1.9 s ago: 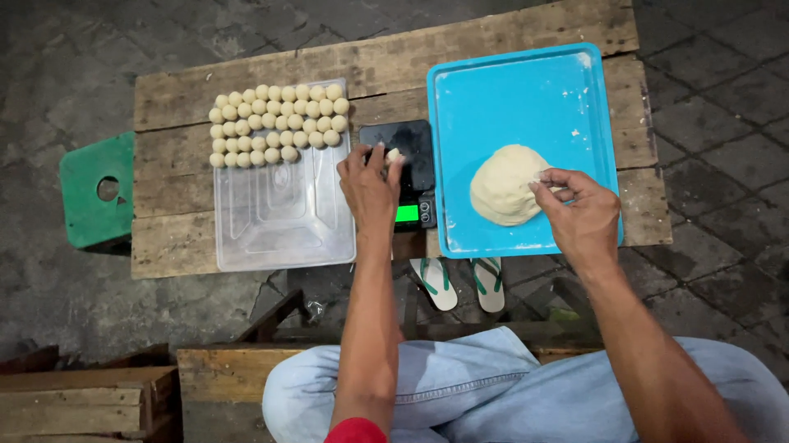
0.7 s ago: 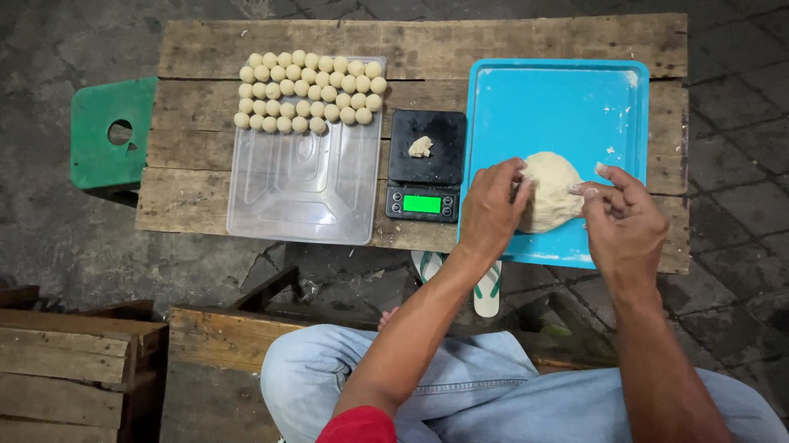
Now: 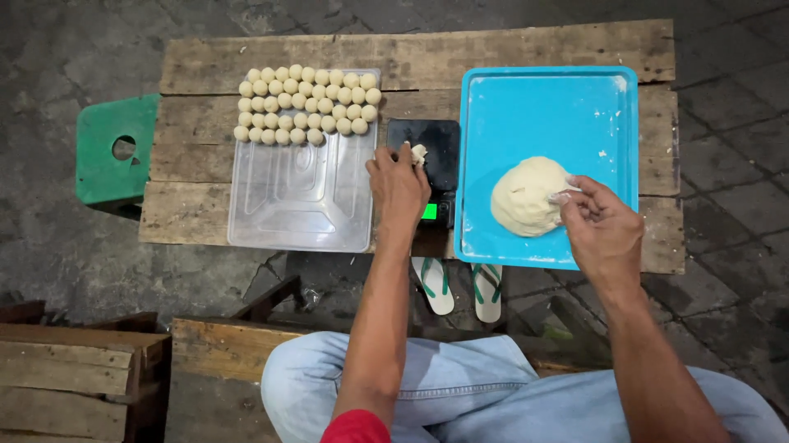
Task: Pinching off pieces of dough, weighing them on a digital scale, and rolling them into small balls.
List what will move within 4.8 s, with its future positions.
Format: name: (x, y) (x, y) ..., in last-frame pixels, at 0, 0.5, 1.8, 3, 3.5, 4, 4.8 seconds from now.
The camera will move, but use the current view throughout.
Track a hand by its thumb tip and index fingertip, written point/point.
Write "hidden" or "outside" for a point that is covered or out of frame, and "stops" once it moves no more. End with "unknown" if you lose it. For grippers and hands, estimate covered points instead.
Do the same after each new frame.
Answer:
small dough ball: (418, 154) (455, 165) (513, 199) (517, 209) (516, 216) (509, 249) hidden
left hand: (417, 168)/(406, 147) (455, 171)/(451, 157) (504, 208)/(493, 184) (505, 200)/(515, 213) (517, 219)/(532, 199) (491, 205)/(518, 196) (488, 202)/(520, 190)
right hand: (565, 201)/(571, 178) (539, 207)/(548, 183) (529, 209)/(553, 165) (523, 224)/(533, 203) (507, 223)/(524, 188) (500, 243)/(514, 180) (490, 238)/(493, 180)

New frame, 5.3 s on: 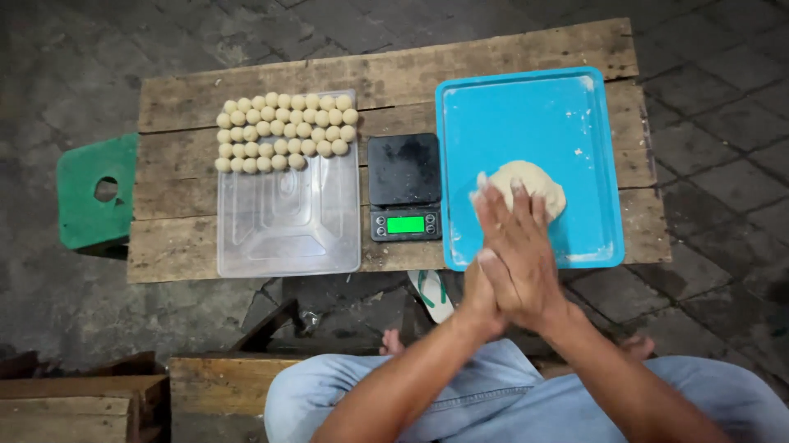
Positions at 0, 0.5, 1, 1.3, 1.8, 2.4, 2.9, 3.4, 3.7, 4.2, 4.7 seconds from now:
small dough ball: hidden hidden hidden (381, 190) (314, 163) stops
small dough ball: hidden hidden hidden hidden hidden hidden hidden hidden (555, 213) (537, 214) (507, 200)
left hand: (461, 235)/(472, 195) (483, 280)/(483, 202) (491, 223)/(501, 231) (405, 186)/(393, 174) (328, 184)/(310, 182) (339, 180)/(319, 169) (505, 242)/(501, 242) (508, 268)/(512, 261) (508, 265)/(514, 257) (538, 229)/(508, 208) (497, 203)/(494, 189)
right hand: (481, 241)/(491, 190) (474, 268)/(466, 214) (486, 249)/(485, 194) (571, 198)/(558, 162) (566, 202)/(552, 169) (561, 199)/(554, 170) (544, 218)/(560, 194) (534, 212)/(544, 199) (548, 206)/(556, 197) (562, 193)/(553, 183) (559, 188)/(549, 206)

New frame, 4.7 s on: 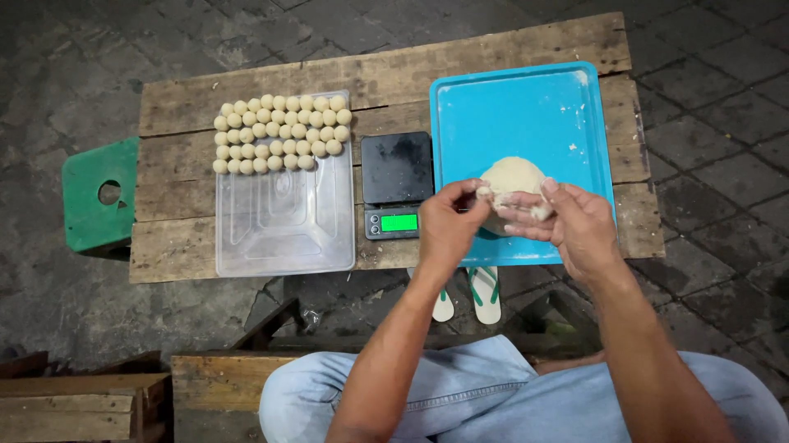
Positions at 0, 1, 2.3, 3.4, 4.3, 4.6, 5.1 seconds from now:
small dough ball: (489, 194) (397, 167) (382, 168) stops
left hand: (485, 198)/(482, 185) (393, 173)/(392, 168) (536, 210)/(517, 178) (381, 172)/(360, 144) unknown
right hand: (545, 182)/(536, 200) (559, 193)/(560, 183) (549, 179)/(552, 170) (536, 191)/(542, 184) (542, 189)/(546, 186) (541, 201)/(551, 193) (520, 206)/(528, 197)

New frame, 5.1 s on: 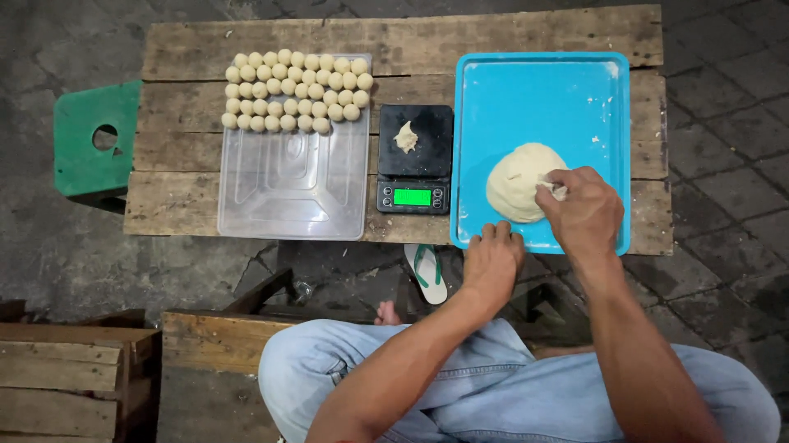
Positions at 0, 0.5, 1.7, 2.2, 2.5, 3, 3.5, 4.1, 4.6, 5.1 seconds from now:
small dough ball: (406, 138) (406, 138) (406, 138) (406, 138) (406, 138) (405, 137) (477, 158) (493, 193) (497, 189) (498, 196)
left hand: (510, 246)/(511, 249) (527, 209)/(506, 196) (439, 161)/(419, 140) (511, 282)/(502, 275) (498, 235)/(485, 230) (402, 149)/(393, 132) (472, 170)/(475, 147) (487, 201)/(484, 184) (496, 195)/(485, 180) (493, 184)/(497, 199)
right hand: (540, 189)/(550, 181) (571, 164)/(552, 172) (562, 171)/(560, 172) (548, 189)/(564, 190) (548, 186)/(564, 190) (540, 188)/(554, 188) (517, 197)/(541, 157) (501, 203)/(500, 184) (511, 199)/(509, 182) (510, 206)/(518, 187)

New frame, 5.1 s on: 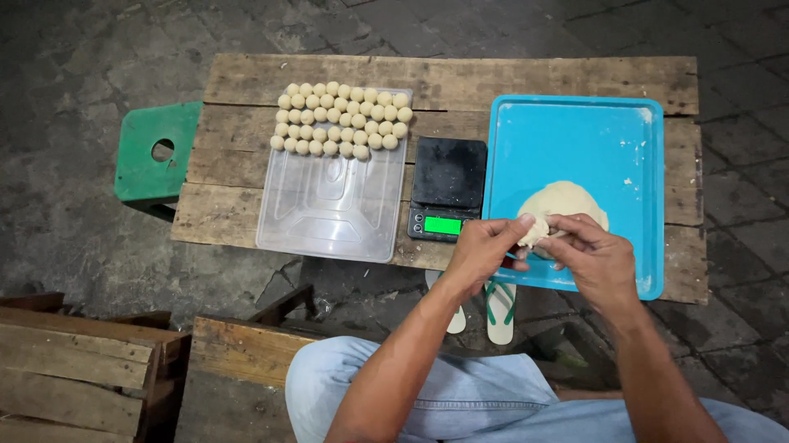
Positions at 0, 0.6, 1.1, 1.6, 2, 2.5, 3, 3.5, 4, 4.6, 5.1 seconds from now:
small dough ball: (534, 230) (515, 217) (543, 227) (535, 229) hidden hidden hidden (537, 266) (542, 267) (547, 267) (394, 181)
left hand: (531, 218)/(532, 233) (509, 218)/(507, 207) (529, 229)/(533, 220) (539, 223)/(548, 208) (552, 233)/(574, 261) (499, 233)/(533, 213) (531, 247)/(553, 245) (537, 236)/(558, 219) (496, 272)/(498, 226) (551, 246)/(557, 246) (407, 182)/(394, 172)
right hand: (545, 241)/(554, 223) (529, 241)/(535, 230) (547, 240)/(557, 222) (522, 244)/(537, 235) (546, 246)/(553, 199) (535, 268)/(523, 230) (501, 272)/(507, 218) (528, 260)/(530, 209) (522, 248)/(521, 199) (599, 228)/(599, 181) (617, 225)/(608, 185)

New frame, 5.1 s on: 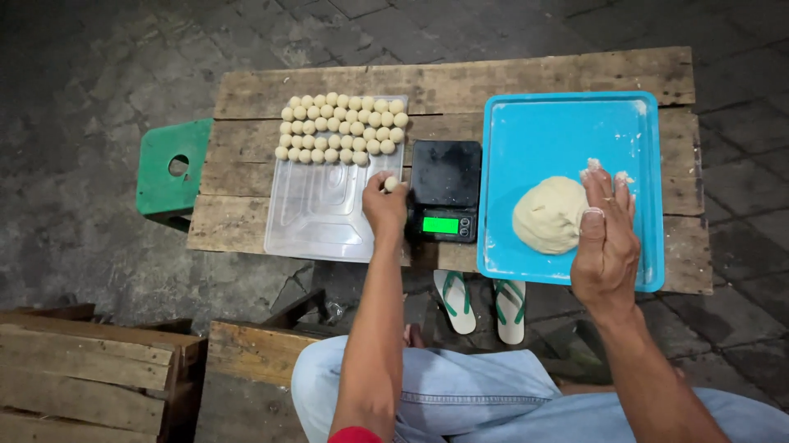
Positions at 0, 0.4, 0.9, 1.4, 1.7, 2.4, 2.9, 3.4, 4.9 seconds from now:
small dough ball: (391, 183) (375, 160) stops
small dough piece: hidden hidden hidden hidden hidden hidden (585, 223) (561, 224) (521, 216)
left hand: (404, 183)/(391, 175) (385, 187)/(360, 176) (389, 182)/(376, 169) (518, 292)/(529, 272) (528, 280)/(534, 278) (529, 279)/(535, 279) (535, 279)/(538, 277) (551, 244)/(529, 223) (513, 215)/(511, 202)
right hand: (593, 214)/(585, 176) (593, 212)/(582, 175) (595, 208)/(605, 185) (617, 220)/(599, 200) (576, 231)/(584, 202) (558, 224)/(568, 212) (582, 221)/(594, 207) (582, 206)/(583, 193) (542, 235)/(567, 187)

